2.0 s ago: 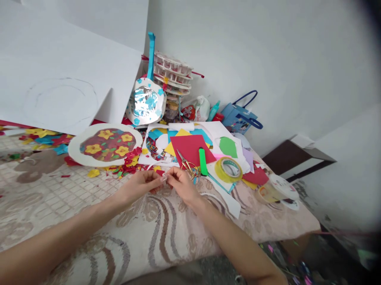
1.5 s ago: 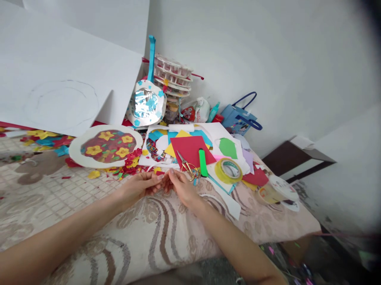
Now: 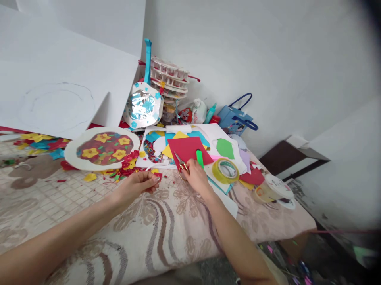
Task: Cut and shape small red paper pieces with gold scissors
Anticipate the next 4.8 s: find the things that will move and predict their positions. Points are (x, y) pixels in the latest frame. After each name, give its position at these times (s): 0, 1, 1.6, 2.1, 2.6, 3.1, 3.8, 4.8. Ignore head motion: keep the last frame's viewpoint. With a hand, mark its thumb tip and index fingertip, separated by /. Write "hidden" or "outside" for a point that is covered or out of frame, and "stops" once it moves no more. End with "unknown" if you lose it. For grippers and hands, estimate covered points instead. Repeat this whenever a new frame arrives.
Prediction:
gold scissors: (183, 165) (172, 170) (173, 170) (171, 171) (173, 170) (163, 179) (163, 184) (163, 185)
left hand: (162, 178)/(157, 185) (164, 184)/(161, 185) (162, 181)/(160, 186) (163, 185)/(160, 190) (162, 182)/(160, 186) (154, 169)/(152, 172) (156, 171)/(153, 174) (156, 172)/(154, 175)
right hand: (185, 170)/(186, 167) (162, 178)/(165, 180) (163, 177)/(165, 180) (161, 180)/(164, 182) (163, 176)/(165, 180) (160, 185)/(166, 193) (158, 191)/(168, 197) (159, 192)/(166, 198)

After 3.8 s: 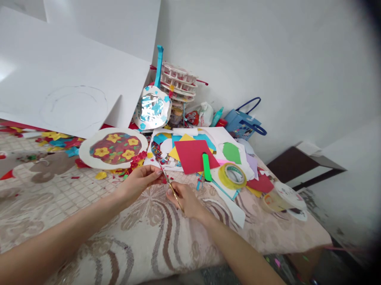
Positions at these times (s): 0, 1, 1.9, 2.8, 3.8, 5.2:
gold scissors: (171, 185) (170, 186) (170, 186) (171, 187) hidden (180, 175)
left hand: (164, 173)/(161, 175) (165, 173)/(162, 176) (164, 172)/(162, 176) (163, 174)/(161, 177) (163, 179)/(161, 180) (166, 182)/(164, 183)

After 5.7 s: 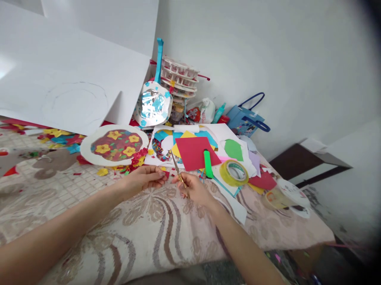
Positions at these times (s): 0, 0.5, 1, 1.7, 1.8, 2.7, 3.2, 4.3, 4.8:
small red paper piece: (166, 175) (161, 170) (160, 170) (160, 171) (160, 171) (159, 165) stops
gold scissors: (179, 173) (181, 186) (180, 186) (180, 187) (180, 187) (179, 183) (178, 184) stops
left hand: (166, 175)/(164, 176) (161, 168)/(159, 169) (162, 169)/(160, 170) (162, 170)/(160, 171) (161, 170)/(160, 170) (159, 165)/(157, 165) stops
right hand: (175, 185)/(173, 184) (180, 192)/(186, 199) (179, 194)/(183, 199) (180, 193)/(183, 199) (179, 193)/(184, 198) (177, 190)/(181, 197) (174, 190)/(184, 197) (176, 192)/(181, 199) (173, 190)/(183, 197)

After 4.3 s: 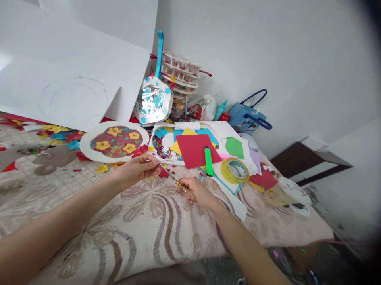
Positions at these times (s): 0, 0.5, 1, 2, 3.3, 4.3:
left hand: (158, 163)/(157, 163) (158, 164)/(156, 163) (156, 162)/(156, 163) (161, 167)/(158, 171) stops
right hand: (176, 189)/(182, 196) (173, 187)/(183, 194) (173, 188)/(181, 194) (177, 193)/(191, 196) (176, 193)/(190, 196) (175, 191)/(182, 196)

